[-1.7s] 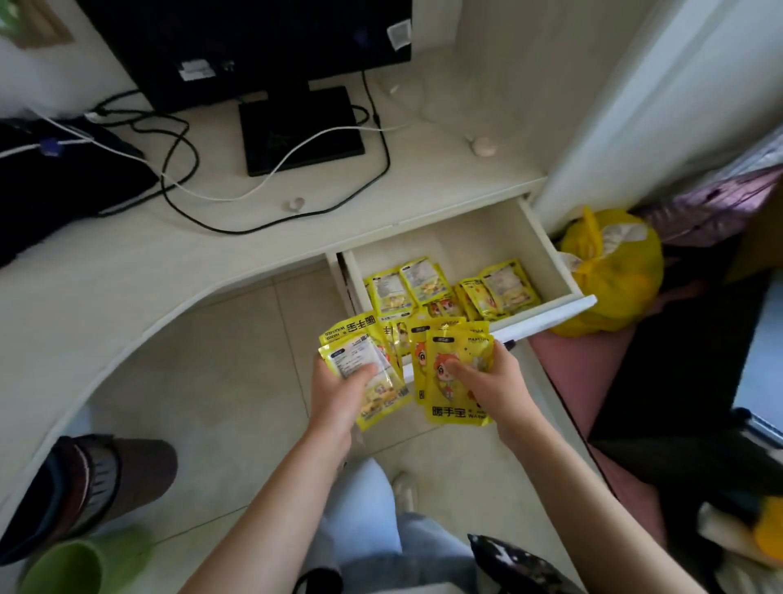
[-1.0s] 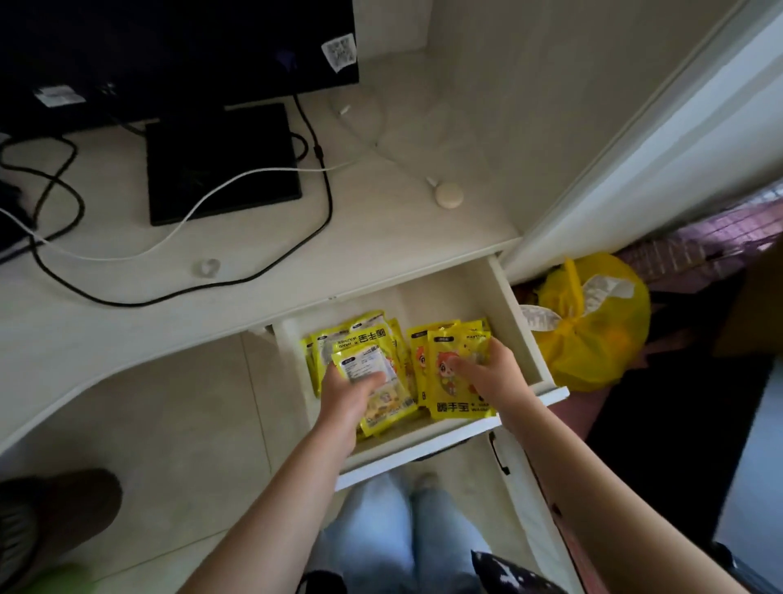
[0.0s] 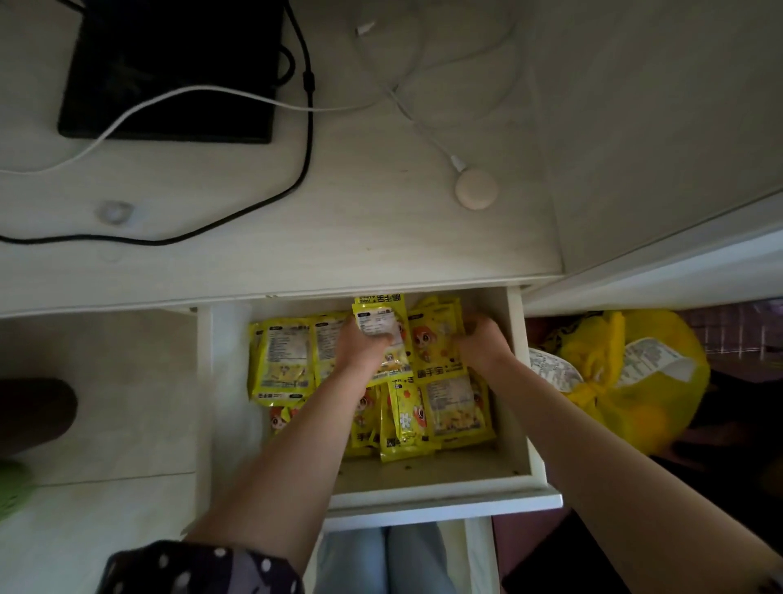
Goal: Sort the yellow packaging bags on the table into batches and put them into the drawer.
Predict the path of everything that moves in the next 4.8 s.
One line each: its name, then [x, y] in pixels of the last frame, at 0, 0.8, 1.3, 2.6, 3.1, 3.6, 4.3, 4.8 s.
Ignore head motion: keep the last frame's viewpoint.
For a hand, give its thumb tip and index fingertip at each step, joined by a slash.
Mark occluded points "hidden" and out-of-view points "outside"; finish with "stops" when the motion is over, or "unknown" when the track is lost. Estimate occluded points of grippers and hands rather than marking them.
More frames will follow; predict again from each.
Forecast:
bunch of yellow packets, white label up: [382, 337] [400, 343] [400, 343] hidden hidden hidden hidden hidden
left hand: [392, 337]/[367, 321] [347, 420]/[339, 391] outside/[190, 552] outside outside outside outside outside
right hand: [448, 338]/[451, 334] [447, 398]/[443, 362] [297, 525]/[288, 483] outside outside outside outside outside

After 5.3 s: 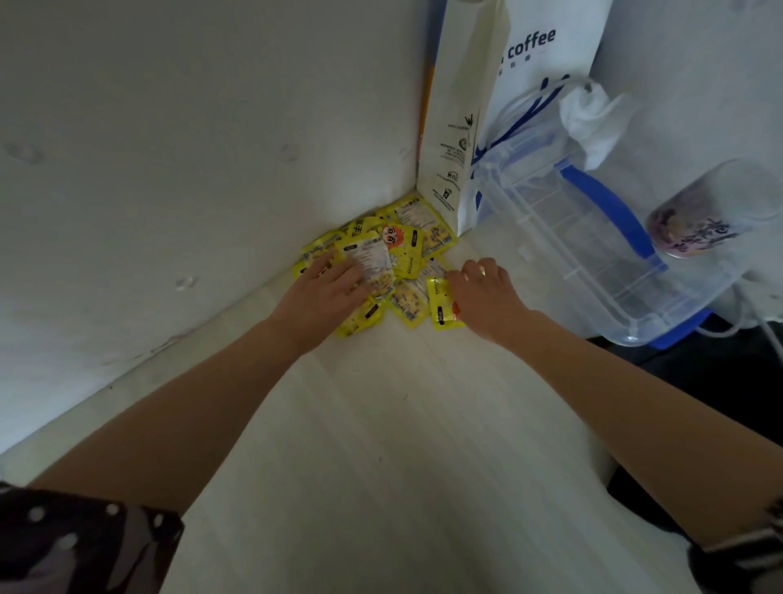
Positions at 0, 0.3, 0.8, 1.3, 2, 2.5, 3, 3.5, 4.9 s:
stack of yellow packets, cartoon side up: [345, 298] [322, 314] [327, 307] [332, 299] [316, 309] [334, 278] [329, 289] [334, 372] outside
fanned bunch of yellow cartoon packets: [455, 300] [453, 318] [410, 278] [386, 278] [423, 280] [399, 259] [400, 278] [431, 362] outside
left hand: [335, 304]/[358, 287] [317, 322]/[325, 312] [333, 301]/[328, 297] [344, 291]/[338, 289] [323, 302]/[314, 296] [333, 272]/[328, 262] [332, 285]/[328, 273] [332, 364]/[321, 346] outside
right hand: [466, 303]/[458, 275] [450, 324]/[458, 293] [397, 268]/[416, 265] [375, 263]/[400, 255] [413, 272]/[426, 263] [384, 251]/[399, 226] [392, 270]/[406, 253] [423, 346]/[439, 335] outside

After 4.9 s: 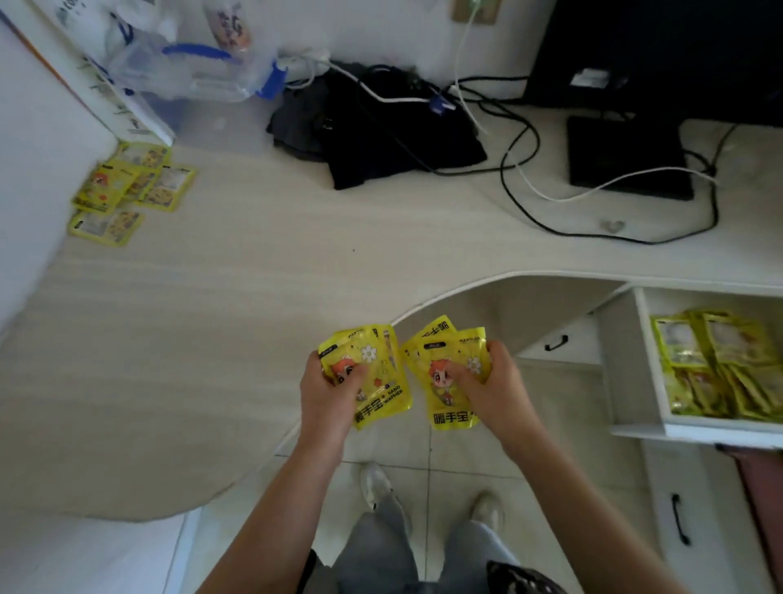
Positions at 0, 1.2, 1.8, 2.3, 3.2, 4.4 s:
stack of yellow packets, cartoon side up: [365, 374] [754, 396] [746, 371] [723, 382] outside hidden
fanned bunch of yellow cartoon packets: [449, 374] outside outside outside outside hidden
left hand: [364, 366]/[350, 349] [754, 389]/[733, 373] [749, 365]/[724, 358] [729, 381]/[702, 371] [750, 355]/[741, 346] [436, 438]/[424, 426]
right hand: [443, 363]/[462, 355] outside outside outside outside [490, 364]/[476, 351]

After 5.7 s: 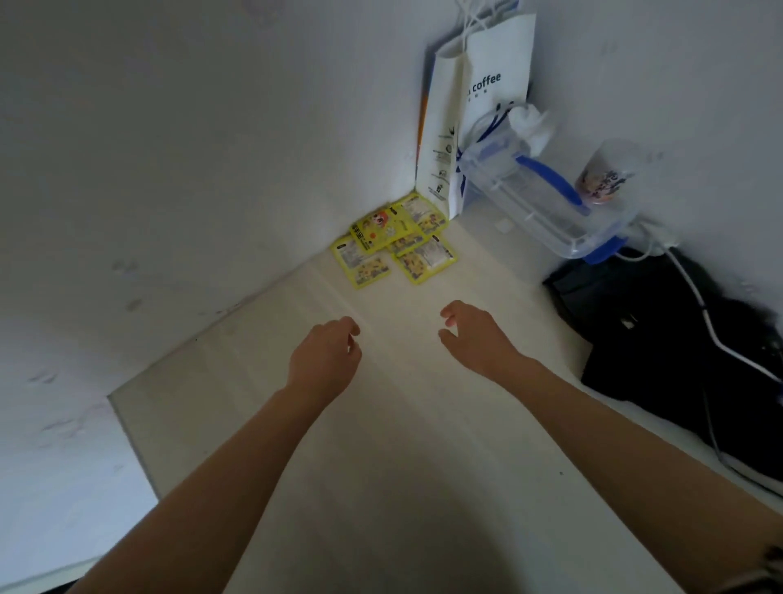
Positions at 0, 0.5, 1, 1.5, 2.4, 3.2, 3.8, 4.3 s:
small stack of yellow packets, white label up: [361, 262] [361, 262] [365, 253] [363, 261] [356, 244] [386, 253] [374, 241] [389, 240]
small stack of yellow packets, white label up: [425, 258] [425, 258] [417, 260] [414, 257] [438, 229] [422, 253] [428, 239] [428, 242]
left hand: [352, 340]/[355, 330] [353, 272]/[340, 261] [382, 265]/[348, 243] [379, 270]/[329, 248] [366, 246]/[356, 246] [390, 258]/[375, 258] [387, 246]/[356, 234] [398, 243]/[380, 238]
right hand: [442, 328]/[445, 314] [443, 254]/[455, 268] [423, 250]/[438, 257] [416, 251]/[434, 250] [444, 219]/[448, 222] [427, 245]/[433, 242] [434, 230]/[447, 227] [427, 233]/[436, 230]

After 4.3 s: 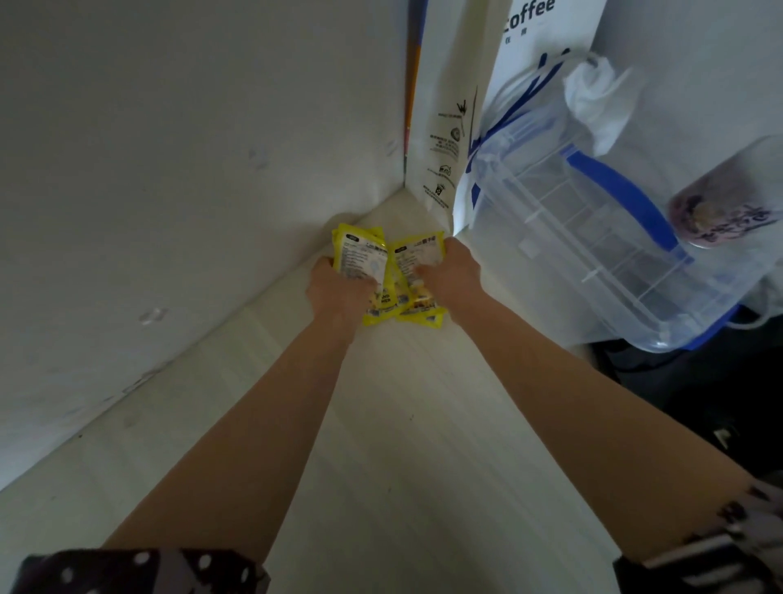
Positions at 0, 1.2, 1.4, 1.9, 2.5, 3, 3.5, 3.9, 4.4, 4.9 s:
small stack of yellow packets, white label up: [363, 272] outside outside outside hidden outside outside outside outside outside
small stack of yellow packets, white label up: [420, 277] outside outside outside hidden hidden outside outside outside outside
left hand: [376, 279]/[350, 268] outside outside outside outside outside outside outside outside outside
right hand: [418, 263]/[432, 254] outside outside outside unknown

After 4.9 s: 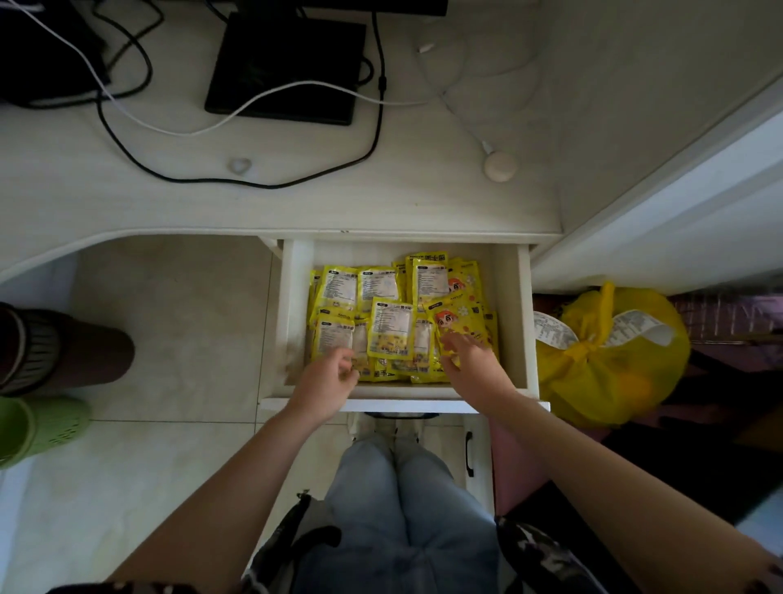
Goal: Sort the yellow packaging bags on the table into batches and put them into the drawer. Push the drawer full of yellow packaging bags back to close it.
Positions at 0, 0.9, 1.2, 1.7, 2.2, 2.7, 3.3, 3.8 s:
white drawer with black handle: [404, 325] [404, 325] [404, 315] [404, 297] [403, 271] [403, 271] [403, 252] [403, 250]
left hand: [356, 372]/[353, 354] [372, 409]/[372, 379] [373, 389]/[372, 360] [375, 352]/[373, 323] [361, 287]/[358, 278] [340, 285]/[338, 286] [341, 248]/[341, 247] [348, 248]/[330, 246]
right hand: [442, 355]/[440, 337] [452, 402]/[433, 379] [452, 383]/[433, 363] [446, 346]/[437, 333] [475, 276]/[475, 272] [480, 286]/[480, 286] [483, 262]/[475, 253] [478, 254]/[474, 249]

